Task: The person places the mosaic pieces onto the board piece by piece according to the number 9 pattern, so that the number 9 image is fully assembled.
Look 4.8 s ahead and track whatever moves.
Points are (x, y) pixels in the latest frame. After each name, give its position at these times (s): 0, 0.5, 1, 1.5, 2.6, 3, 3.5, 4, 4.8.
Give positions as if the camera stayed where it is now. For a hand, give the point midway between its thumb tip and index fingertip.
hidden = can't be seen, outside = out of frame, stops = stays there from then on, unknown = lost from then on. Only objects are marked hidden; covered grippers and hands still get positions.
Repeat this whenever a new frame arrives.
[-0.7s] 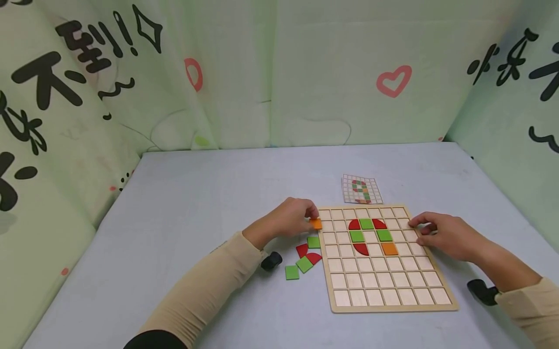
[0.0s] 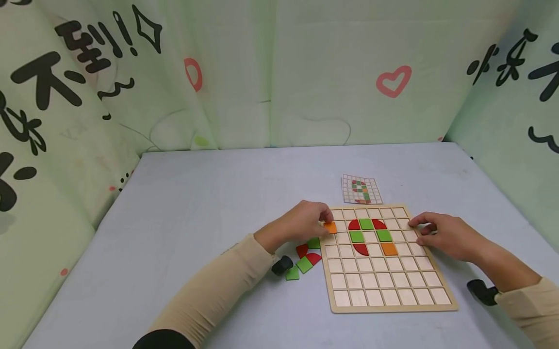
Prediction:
orange square tile: (330, 228) (343, 234) (346, 236) (355, 235) (373, 242) (372, 246) stops
left hand: (341, 227) (352, 233) (356, 234) (364, 233) (382, 240) stops

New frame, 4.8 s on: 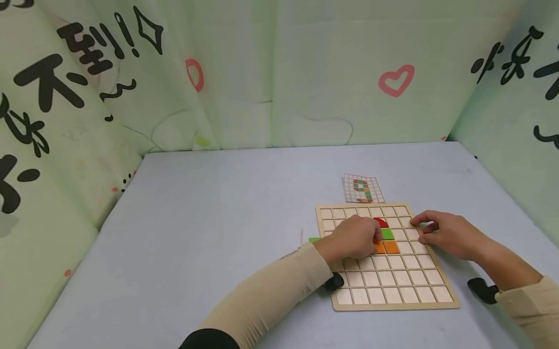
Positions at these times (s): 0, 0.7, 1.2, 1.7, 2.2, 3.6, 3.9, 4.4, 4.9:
left hand: (386, 244) (386, 245) (391, 242) (372, 230) (347, 228) (327, 237) stops

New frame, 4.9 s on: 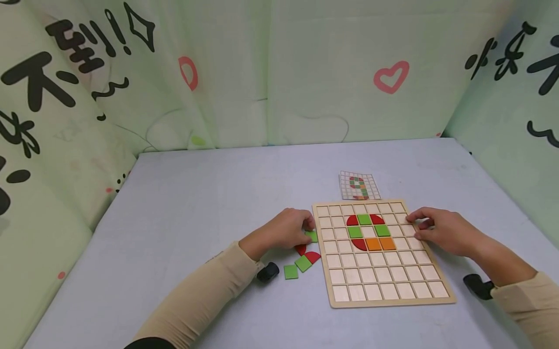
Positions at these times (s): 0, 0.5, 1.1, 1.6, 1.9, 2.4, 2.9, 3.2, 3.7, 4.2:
green square tile: (311, 237) (311, 233) (313, 229) (330, 234) (341, 239) (359, 248) (373, 252) (379, 253) (386, 256) (390, 258)
left hand: (322, 234) (320, 231) (323, 229) (339, 232) (349, 238) (368, 246) (381, 250) (386, 251) (392, 254) (396, 256)

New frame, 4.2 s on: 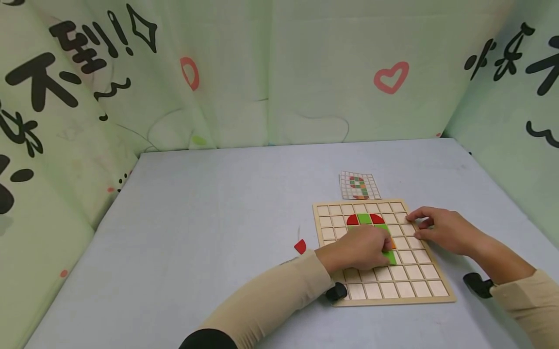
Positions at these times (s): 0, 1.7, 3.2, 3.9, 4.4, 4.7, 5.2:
left hand: (395, 255) (402, 257) (401, 256) (402, 255) (404, 253) (404, 250) (403, 242)

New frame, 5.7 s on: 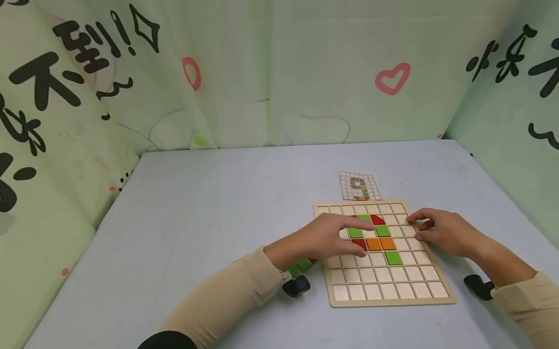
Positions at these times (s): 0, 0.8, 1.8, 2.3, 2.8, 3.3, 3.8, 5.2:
left hand: (379, 239) (334, 238) (314, 239) (313, 240) (314, 242) (316, 243) (317, 243) (313, 253)

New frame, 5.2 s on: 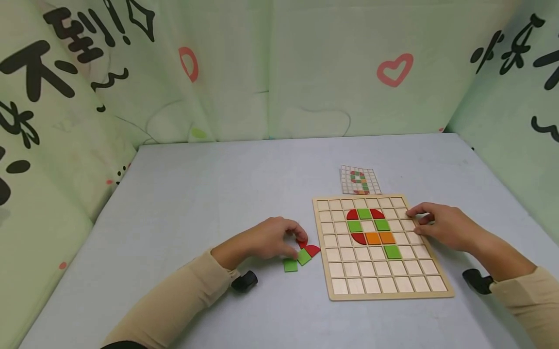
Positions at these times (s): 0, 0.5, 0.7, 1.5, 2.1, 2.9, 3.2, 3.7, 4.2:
green square tile: (290, 266) (290, 266) (291, 264) (289, 259) (288, 255) (297, 250) (312, 250) (336, 250) (360, 255)
left hand: (312, 247) (307, 252) (306, 256) (301, 256) (300, 252) (307, 248) (322, 248) (346, 249) (368, 252)

